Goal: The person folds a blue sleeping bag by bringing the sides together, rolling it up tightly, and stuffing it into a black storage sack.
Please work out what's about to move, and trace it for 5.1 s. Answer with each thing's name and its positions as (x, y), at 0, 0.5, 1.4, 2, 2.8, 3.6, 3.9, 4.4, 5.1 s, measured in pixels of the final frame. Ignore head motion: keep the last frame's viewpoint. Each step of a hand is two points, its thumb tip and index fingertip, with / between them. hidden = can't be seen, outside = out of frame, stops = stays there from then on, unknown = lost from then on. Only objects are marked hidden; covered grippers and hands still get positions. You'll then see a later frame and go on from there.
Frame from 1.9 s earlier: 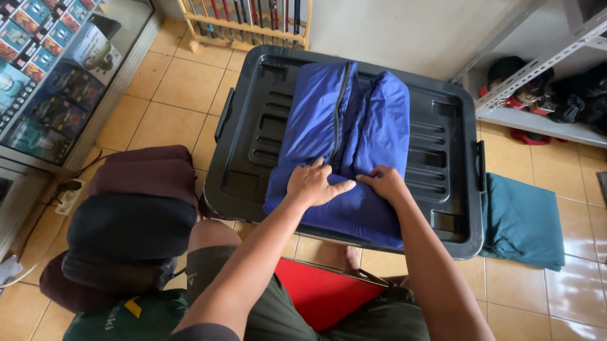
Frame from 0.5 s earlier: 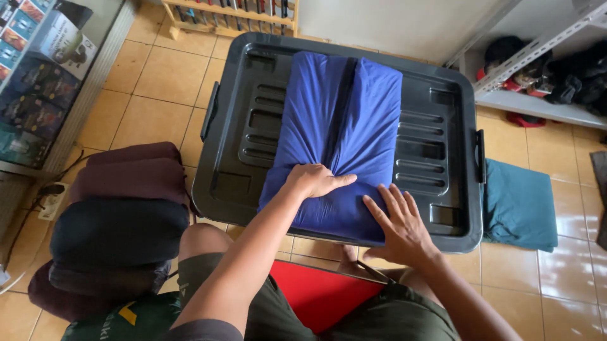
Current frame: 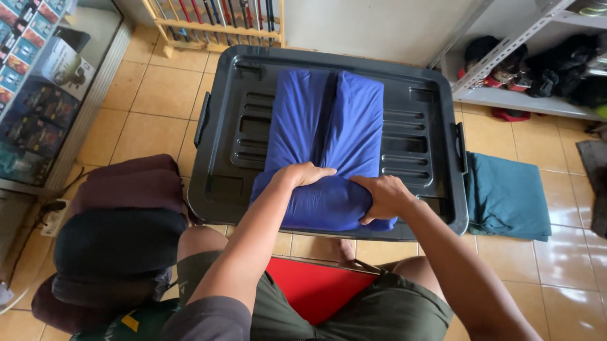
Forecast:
left hand: (337, 172)/(311, 176) (338, 180)/(316, 173) (330, 168)/(318, 166) (323, 173)/(303, 150) (322, 162)/(298, 161) (321, 161)/(298, 160) (296, 216)/(308, 149) (296, 208)/(302, 149) (323, 202)/(323, 166)
right hand: (364, 224)/(350, 179) (367, 221)/(351, 178) (329, 227)/(323, 168) (331, 211)/(325, 154) (388, 197)/(398, 172) (344, 218)/(342, 156) (345, 214)/(341, 154) (342, 211)/(340, 155) (341, 209)/(339, 153)

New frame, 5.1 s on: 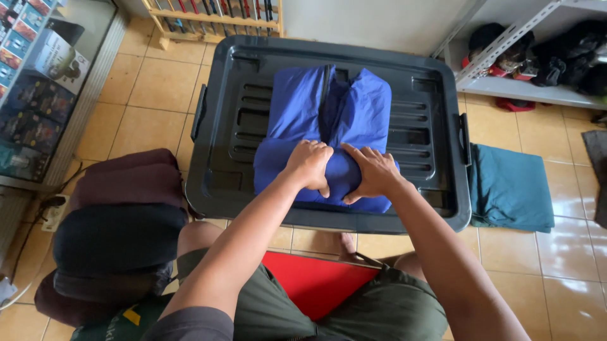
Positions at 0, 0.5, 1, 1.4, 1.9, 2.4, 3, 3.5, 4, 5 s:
blue sleeping bag: (326, 142) (329, 144) (329, 143) (328, 142) (328, 143) (330, 144) (333, 179) (332, 175) (326, 179) (326, 174)
left hand: (327, 199)/(327, 162) (336, 208)/(333, 145) (334, 205)/(332, 148) (333, 205)/(332, 148) (297, 212)/(328, 165) (286, 187)/(317, 153) (289, 209)/(315, 166) (355, 224)/(343, 167) (350, 229)/(342, 172) (355, 196)/(336, 165)
right hand: (345, 206)/(342, 149) (346, 209)/(341, 152) (346, 207)/(341, 149) (348, 213)/(344, 164) (357, 216)/(350, 163) (365, 205)/(350, 155) (374, 219)/(351, 168) (359, 162)/(367, 154) (321, 160)/(329, 161) (324, 148)/(334, 155)

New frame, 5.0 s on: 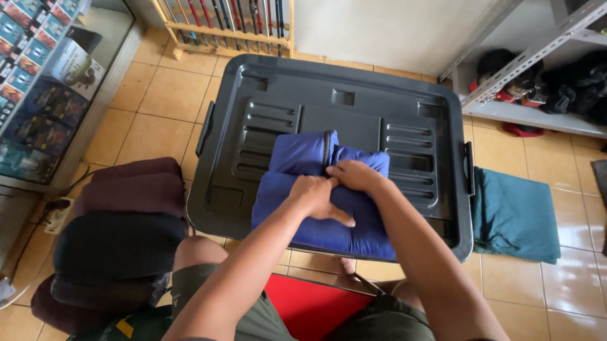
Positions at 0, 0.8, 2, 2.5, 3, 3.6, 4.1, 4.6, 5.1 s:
blue sleeping bag: (326, 199) (330, 180) (336, 216) (335, 206) (337, 205) (344, 205) (336, 201) (447, 206) (407, 194)
black drawstring storage sack: hidden hidden hidden hidden hidden (425, 288) (425, 288) (425, 288) (414, 284)
left hand: (353, 226)/(336, 190) (347, 192)/(340, 166) (329, 217)/(313, 193) (337, 179)/(321, 163) (337, 182)/(318, 165) (358, 182)/(328, 158) (343, 178)/(325, 160) (448, 231)/(452, 223) (409, 202)/(409, 208)
right hand: (326, 172)/(336, 178) (354, 226)/(348, 162) (356, 222)/(349, 183) (327, 225)/(333, 172) (356, 193)/(371, 176) (387, 229)/(401, 205) outside (395, 304)/(396, 306) (389, 295)/(390, 289)

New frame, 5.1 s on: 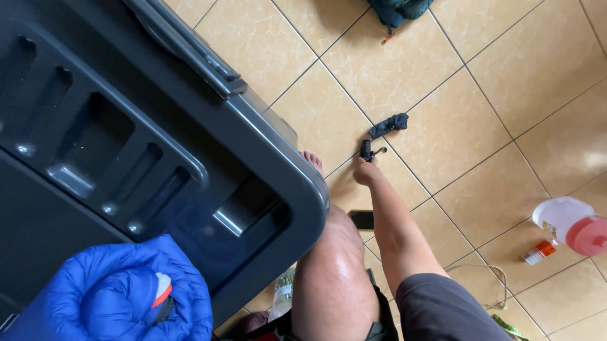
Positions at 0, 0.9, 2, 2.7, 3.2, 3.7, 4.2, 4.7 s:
blue sleeping bag: (109, 303) (133, 329) outside outside outside outside outside outside
black drawstring storage sack: (366, 152) (130, 302) outside outside outside (171, 241) outside outside
left hand: (141, 287)/(157, 287) outside/(84, 291) outside outside outside outside outside outside
right hand: (358, 170)/(359, 156) (223, 255)/(189, 234) outside outside outside (193, 230)/(186, 212) outside outside

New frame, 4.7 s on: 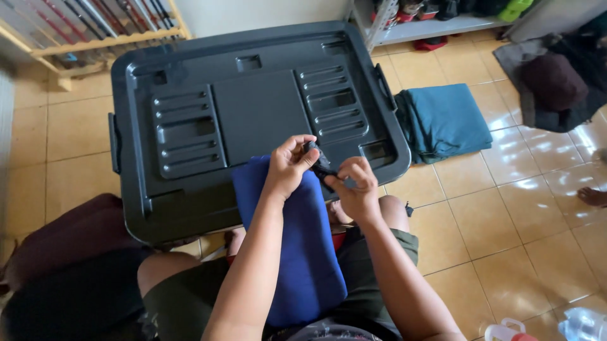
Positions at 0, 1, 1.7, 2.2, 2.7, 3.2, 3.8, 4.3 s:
black drawstring storage sack: (320, 161) (312, 172) (309, 169) (309, 164) (309, 180) (353, 158) (321, 167) (322, 167)
left hand: (318, 153)/(315, 140) (323, 166)/(320, 146) (313, 154)/(308, 138) (305, 147)/(295, 141) (314, 148)/(307, 149) (308, 160)/(302, 138) (324, 160)/(320, 157) (289, 145)/(296, 139)
right hand: (325, 178)/(340, 180) (327, 173)/(328, 166) (332, 181)/(334, 185) (349, 210)/(350, 216) (313, 194)/(324, 165) (381, 155)/(384, 159) (330, 166)/(335, 163) (359, 184)/(360, 175)

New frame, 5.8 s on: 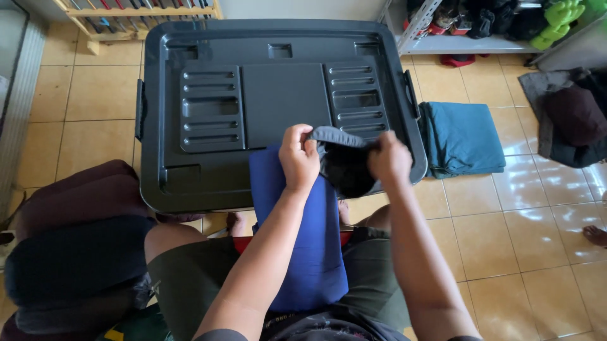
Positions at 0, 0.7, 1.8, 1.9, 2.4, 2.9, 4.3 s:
blue sleeping bag: (305, 230) (307, 231) (308, 228) (309, 229) (310, 228) (310, 230) (324, 225)
black drawstring storage sack: (343, 161) (362, 127) (353, 84) (349, 83) (339, 97) (347, 101) (347, 101)
left hand: (307, 139)/(310, 129) (299, 138)/(305, 124) (341, 162)/(348, 157) (335, 153)/(344, 142) (325, 150)/(328, 128) (325, 143)/(320, 125) (278, 221)/(290, 198)
right hand: (376, 151)/(379, 147) (410, 148)/(405, 138) (364, 97)/(371, 90) (365, 105)/(376, 97) (349, 152)/(349, 147) (346, 166)/(355, 157) (363, 177)/(342, 166)

